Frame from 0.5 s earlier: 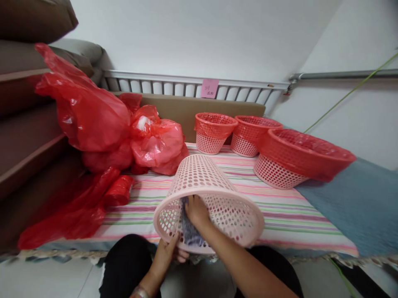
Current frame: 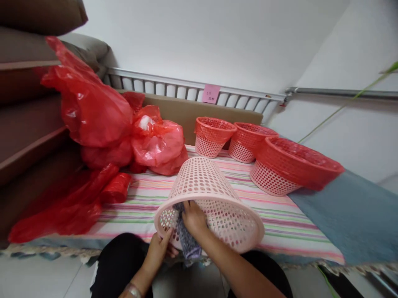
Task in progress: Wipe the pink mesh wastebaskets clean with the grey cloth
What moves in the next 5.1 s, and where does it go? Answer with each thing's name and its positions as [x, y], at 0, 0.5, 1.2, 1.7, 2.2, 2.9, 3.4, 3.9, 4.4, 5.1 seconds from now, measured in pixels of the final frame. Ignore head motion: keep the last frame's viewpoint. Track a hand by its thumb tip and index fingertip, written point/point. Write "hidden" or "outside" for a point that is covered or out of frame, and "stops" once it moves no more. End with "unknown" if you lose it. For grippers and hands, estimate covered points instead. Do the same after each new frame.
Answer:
grey cloth: [187, 238] [189, 238] [192, 238] [190, 248] [187, 259] [187, 256] [186, 254] [195, 209] [190, 241] hidden
left hand: [175, 227]/[176, 237] [172, 224]/[173, 238] [173, 226]/[172, 242] [180, 236]/[181, 243] [178, 235]/[178, 240] [175, 227]/[176, 233] stops

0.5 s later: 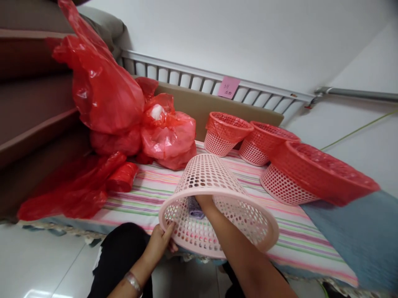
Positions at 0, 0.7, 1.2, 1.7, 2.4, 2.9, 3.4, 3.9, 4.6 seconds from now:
grey cloth: [193, 236] [196, 237] [193, 246] [189, 257] [189, 254] [189, 252] [200, 208] [193, 239] hidden
left hand: [178, 221]/[177, 235] [178, 222]/[176, 238] [185, 234]/[184, 240] [184, 233]/[182, 237] [180, 224]/[179, 229] [180, 225]/[179, 228] [179, 224]/[176, 233] [178, 226]/[177, 231] [177, 224]/[174, 235]

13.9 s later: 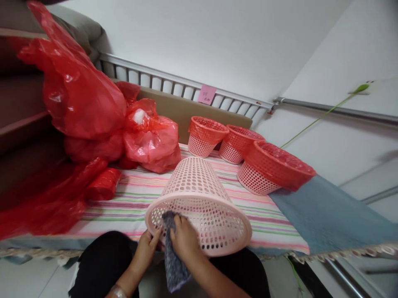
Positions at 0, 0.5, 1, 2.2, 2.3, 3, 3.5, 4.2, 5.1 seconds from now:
grey cloth: [173, 255] [180, 230] [183, 210] [182, 206] [181, 210] [175, 231] [183, 212] [174, 247] [172, 256]
left hand: [164, 227]/[163, 237] [164, 226]/[162, 236] [164, 224]/[164, 236] [160, 223]/[163, 234] [161, 224]/[163, 234] [161, 224]/[159, 230] [162, 222]/[161, 232] [160, 226]/[158, 232] [161, 225]/[159, 238]
right hand: [176, 228]/[175, 220] [181, 208]/[181, 200] [182, 187]/[183, 182] [182, 183]/[182, 180] [180, 189]/[181, 185] [178, 205]/[178, 198] [182, 189]/[180, 185] [178, 225]/[176, 214] [176, 243]/[173, 234]

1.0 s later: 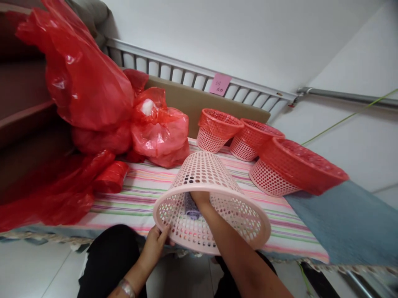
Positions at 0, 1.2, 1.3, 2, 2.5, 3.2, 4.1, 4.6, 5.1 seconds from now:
grey cloth: [192, 207] [190, 203] [189, 207] [183, 229] [191, 210] [182, 246] [180, 254] [193, 217] [193, 214]
left hand: [172, 222]/[172, 233] [169, 221]/[171, 231] [169, 221]/[171, 231] [170, 222]/[167, 227] [170, 220]/[170, 230] [168, 223]/[166, 229] [169, 223]/[167, 235] [169, 223]/[172, 224] [183, 231]/[185, 243]
right hand: [191, 183]/[192, 178] [191, 179]/[191, 176] [189, 185]/[190, 181] [186, 202]/[187, 194] [191, 186]/[188, 181] [187, 223]/[185, 212] [185, 241]/[181, 231] [193, 188]/[191, 184] [193, 188]/[192, 182]

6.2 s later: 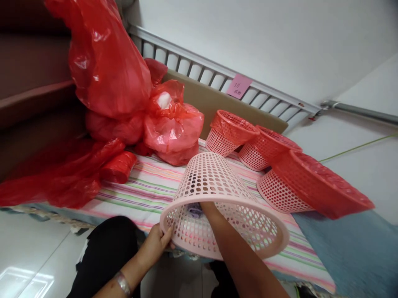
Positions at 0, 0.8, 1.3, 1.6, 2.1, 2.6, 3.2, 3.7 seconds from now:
grey cloth: [195, 209] [188, 240] [195, 214] [185, 255] [192, 229] [197, 210] [186, 260] [179, 254]
left hand: [176, 224]/[175, 239] [178, 226]/[175, 239] [176, 225]/[175, 240] [178, 225]/[175, 238] [177, 225]/[175, 234] [186, 236]/[185, 243] [184, 236]/[180, 244] [177, 231]/[172, 241]
right hand: [197, 183]/[197, 177] [194, 207]/[194, 198] [196, 187]/[194, 183] [190, 228]/[187, 218] unknown

